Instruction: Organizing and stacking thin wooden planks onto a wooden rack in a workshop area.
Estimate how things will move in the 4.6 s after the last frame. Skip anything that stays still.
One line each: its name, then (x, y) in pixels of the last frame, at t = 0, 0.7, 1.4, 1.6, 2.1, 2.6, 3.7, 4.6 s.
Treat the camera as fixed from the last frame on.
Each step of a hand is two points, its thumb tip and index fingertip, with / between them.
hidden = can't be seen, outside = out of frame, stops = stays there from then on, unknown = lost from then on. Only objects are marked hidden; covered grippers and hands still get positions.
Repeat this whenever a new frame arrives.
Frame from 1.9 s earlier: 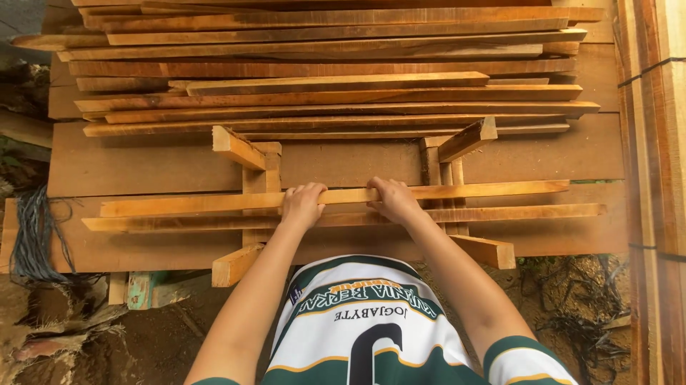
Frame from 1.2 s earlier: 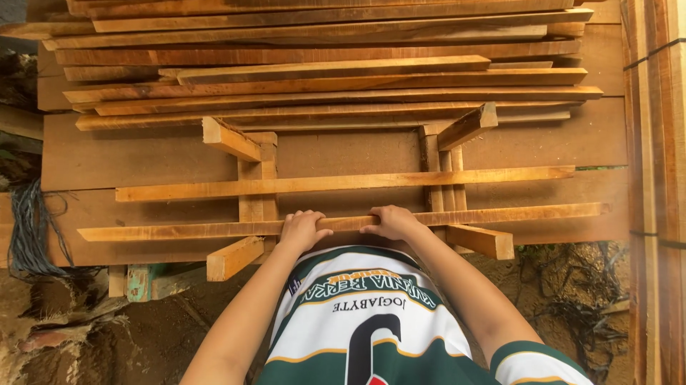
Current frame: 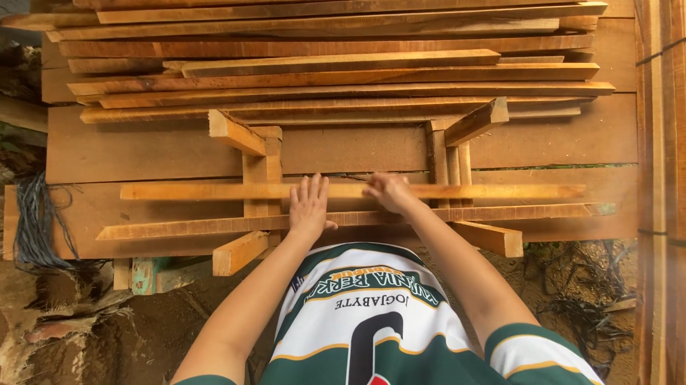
short orange wooden plank: (352, 191) (351, 210) (353, 207) stops
long tapered saw-marked plank: (330, 108) (330, 108) (330, 108) (330, 108) (330, 108) (340, 115) stops
long plank with dark stain: outside outside outside outside outside outside outside (374, 41)
left hand: (334, 226)/(324, 181) (335, 231)/(322, 208) (336, 230)/(319, 210) (337, 228)/(317, 212) (321, 128)/(308, 94) (311, 130)/(306, 111) (313, 3)/outside (302, 54)/(299, 38)
right hand: (363, 191)/(369, 186) (360, 214)/(376, 207) (356, 215)/(376, 207) (357, 198)/(373, 202) (383, 130)/(399, 98) (387, 129)/(394, 103) (394, 8)/outside (411, 54)/(409, 36)

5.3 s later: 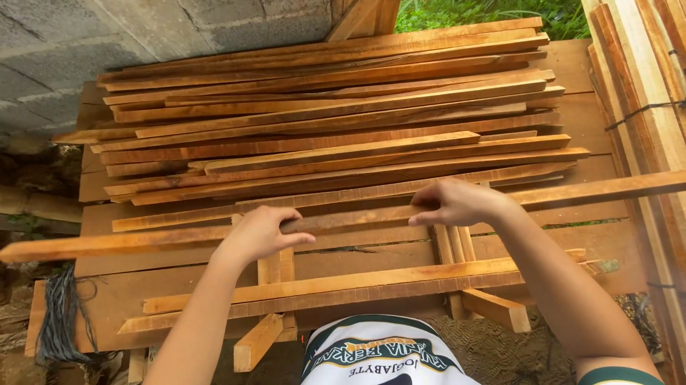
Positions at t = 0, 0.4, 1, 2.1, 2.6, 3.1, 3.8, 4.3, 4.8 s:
long plank with dark stain: (362, 219) (362, 227) (355, 231) (361, 262) (371, 260) (362, 274) (360, 225) stops
pale yellow wooden plank: (343, 109) (343, 109) (343, 109) (343, 109) (343, 109) (343, 109) (343, 109) (343, 109) (343, 131)
left hand: (310, 238)/(302, 229) (310, 247)/(311, 228) (340, 250)/(319, 232) (344, 301)/(332, 265) (346, 294)/(330, 263) (335, 277)/(332, 267) (327, 220)/(320, 215) (321, 121)/(302, 105) (309, 145)/(300, 124)
right hand: (412, 224)/(416, 217) (389, 234)/(390, 221) (371, 226)/(379, 225) (357, 264)/(372, 256) (367, 264)/(376, 252) (372, 273)/(380, 262) (372, 213)/(375, 213) (364, 117)/(379, 92) (375, 141)/(380, 126)

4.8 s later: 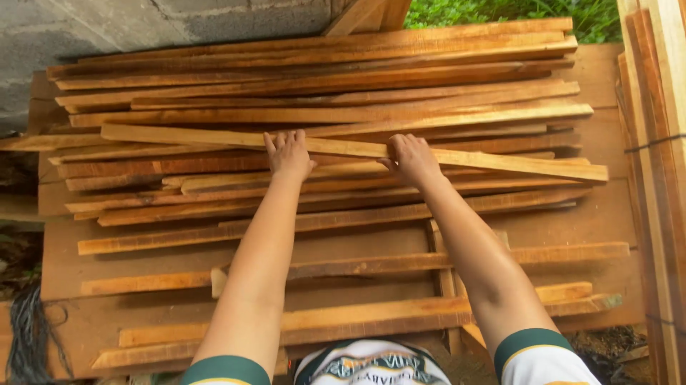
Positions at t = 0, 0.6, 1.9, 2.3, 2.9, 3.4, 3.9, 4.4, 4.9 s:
pale yellow wooden plank: (349, 149) (358, 228) (357, 285) (353, 284) (358, 285) (358, 290) stops
left hand: (310, 162)/(300, 138) (318, 239)/(302, 218) (335, 292)/(326, 279) (345, 300)/(326, 275) (352, 322)/(338, 289) (342, 324)/(343, 304) (343, 324)/(346, 313) (343, 320)/(346, 311) (347, 322)/(327, 282)
right hand: (385, 161)/(391, 144) (417, 235)/(417, 213) (395, 284)/(398, 265) (386, 286)/(389, 270) (366, 290)/(380, 277) (367, 296)/(372, 275) (354, 292)/(370, 282) (347, 305)/(373, 292) (347, 304)/(371, 291)

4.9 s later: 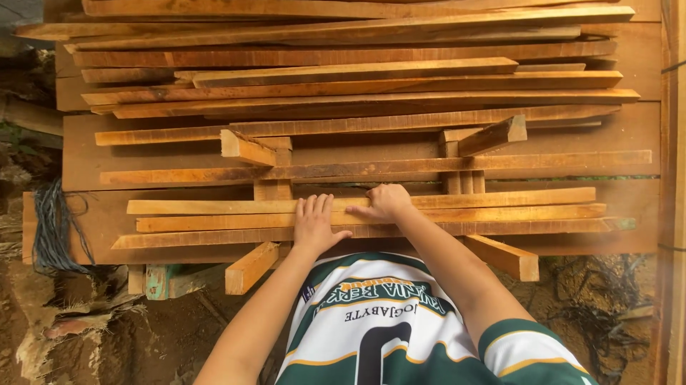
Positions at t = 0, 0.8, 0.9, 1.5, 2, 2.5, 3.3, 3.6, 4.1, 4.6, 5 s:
short orange wooden plank: (371, 218) (366, 220) (365, 220) (367, 219) (368, 219) (367, 217) (362, 203) stops
brown plank with green tip: (373, 231) (373, 231) (373, 231) (373, 231) (373, 231) (370, 231) (364, 216) stops
pale yellow wooden plank: (362, 203) (359, 205) (357, 206) (360, 205) (360, 205) (360, 202) (359, 192) (356, 204) (359, 236) stops
left hand: (348, 235)/(330, 196) (349, 230)/(330, 200) (348, 231)/(329, 201) (350, 230)/(331, 194) (348, 228)/(331, 195) (341, 248)/(333, 195) (335, 226)/(338, 179) (345, 215)/(341, 199) (343, 242)/(340, 229) stops
right hand: (349, 209)/(374, 206) (349, 212)/(374, 209) (349, 212)/(374, 209) (350, 211)/(374, 207) (352, 212)/(375, 207) (356, 222)/(373, 202) (367, 230)/(362, 182) (361, 215)/(372, 196) (373, 245)/(373, 230) (372, 245)/(375, 233) (376, 247)/(380, 236)

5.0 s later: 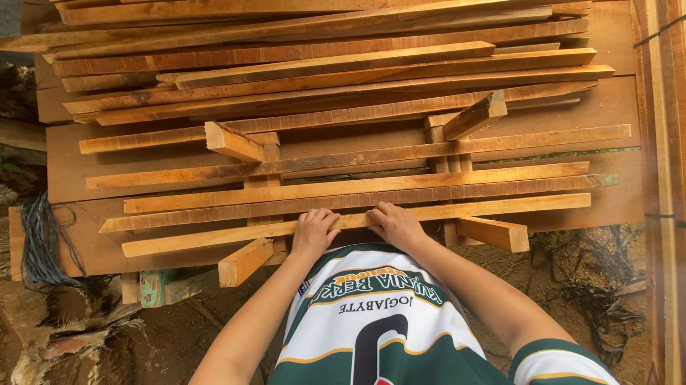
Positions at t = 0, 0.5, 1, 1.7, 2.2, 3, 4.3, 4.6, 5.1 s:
short orange wooden plank: (357, 187) (356, 182) (359, 187) (354, 192) (355, 184) (355, 187) (330, 193) (351, 188) (355, 191)
brown plank with green tip: (359, 200) (358, 196) (362, 200) (356, 203) (355, 196) (357, 199) (334, 206) stops
left hand: (338, 231)/(337, 217) (347, 198)/(322, 173) (351, 218)/(324, 181) (328, 234)/(324, 187) (327, 231)/(325, 182) (324, 226)/(328, 180) (320, 221)/(329, 182) (321, 225)/(328, 183) (334, 232)/(329, 183)
right hand: (371, 228)/(374, 216) (370, 184)/(384, 170) (364, 194)/(388, 188) (347, 185)/(376, 191) (350, 192)/(378, 183) (341, 190)/(366, 187) (328, 191)/(341, 192) (338, 191)/(359, 188) (366, 226)/(353, 174)

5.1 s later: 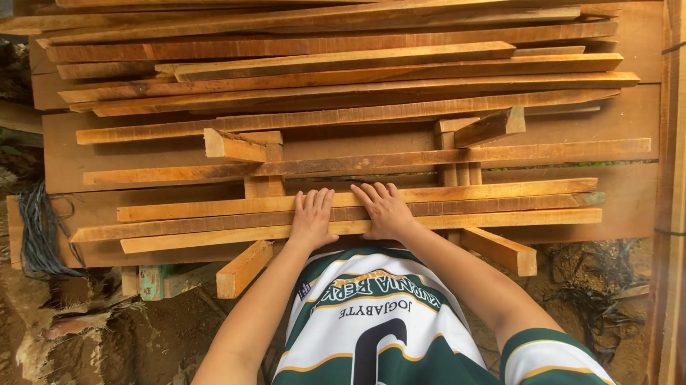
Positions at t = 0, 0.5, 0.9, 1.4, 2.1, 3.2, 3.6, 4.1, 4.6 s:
long tapered saw-marked plank: (348, 114) (348, 114) (348, 114) (348, 114) (343, 120) (363, 213) (361, 223) stops
left hand: (333, 239)/(331, 190) (343, 236)/(340, 189) (341, 237)/(338, 189) (346, 197)/(342, 181) (305, 134)/(302, 116) (321, 227)/(322, 212) (329, 234)/(326, 216) (327, 236)/(327, 219) (328, 239)/(327, 222)
right hand: (366, 239)/(355, 185) (366, 210)/(384, 192) (364, 206)/(385, 193) (368, 174)/(378, 173) (390, 127)/(391, 109) (392, 219)/(396, 204) (391, 232)/(392, 212) (394, 233)/(391, 216) (392, 237)/(391, 220)

